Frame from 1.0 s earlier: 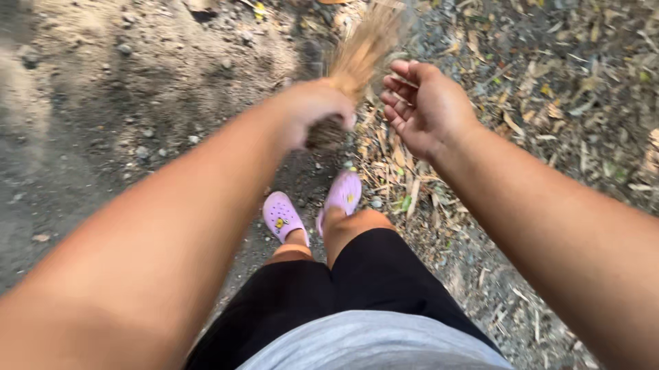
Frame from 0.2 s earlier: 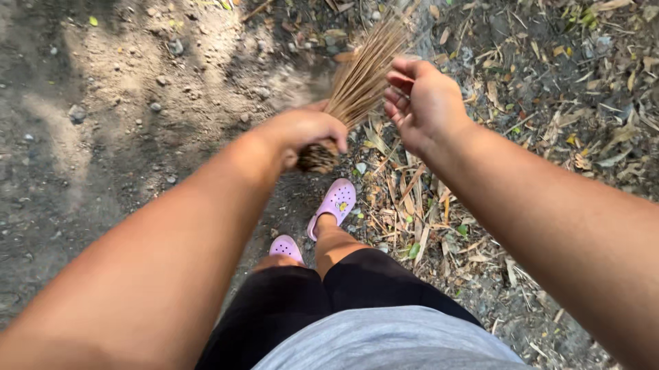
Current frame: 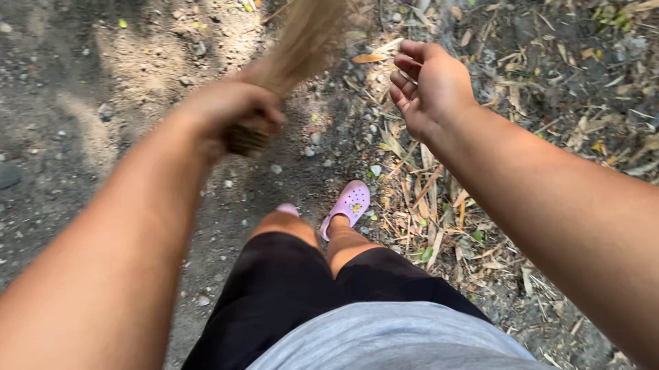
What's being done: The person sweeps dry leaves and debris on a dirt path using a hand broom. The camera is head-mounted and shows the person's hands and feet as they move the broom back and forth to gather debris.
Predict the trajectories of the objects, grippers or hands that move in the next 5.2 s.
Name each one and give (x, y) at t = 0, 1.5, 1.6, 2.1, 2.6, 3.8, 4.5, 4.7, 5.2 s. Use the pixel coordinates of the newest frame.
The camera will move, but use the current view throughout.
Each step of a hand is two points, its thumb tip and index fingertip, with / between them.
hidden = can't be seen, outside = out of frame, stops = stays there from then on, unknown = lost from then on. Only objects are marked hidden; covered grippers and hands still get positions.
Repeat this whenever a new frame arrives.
straw hand broom: (286, 64) outside outside outside outside outside outside outside outside
left hand: (271, 118)/(273, 82) (314, 52)/(326, 29) (317, 34)/(341, 7) (311, 27)/outside outside outside outside outside outside
right hand: (418, 47)/(405, 47) (404, 16)/(392, 15) (403, 5)/(392, 6) outside outside outside outside outside outside

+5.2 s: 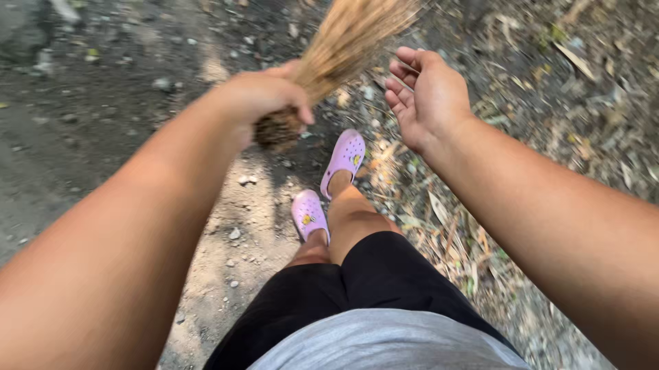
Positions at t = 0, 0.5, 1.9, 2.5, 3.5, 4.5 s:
straw hand broom: (324, 64) (113, 5) outside outside outside (395, 107)
left hand: (308, 116)/(321, 70) (184, 45)/(171, 33) outside outside (466, 6)/outside (445, 121)/(435, 124)
right hand: (420, 54)/(401, 55) outside outside (542, 38)/(525, 36) (514, 154)/(506, 144) (482, 259)/(481, 243)

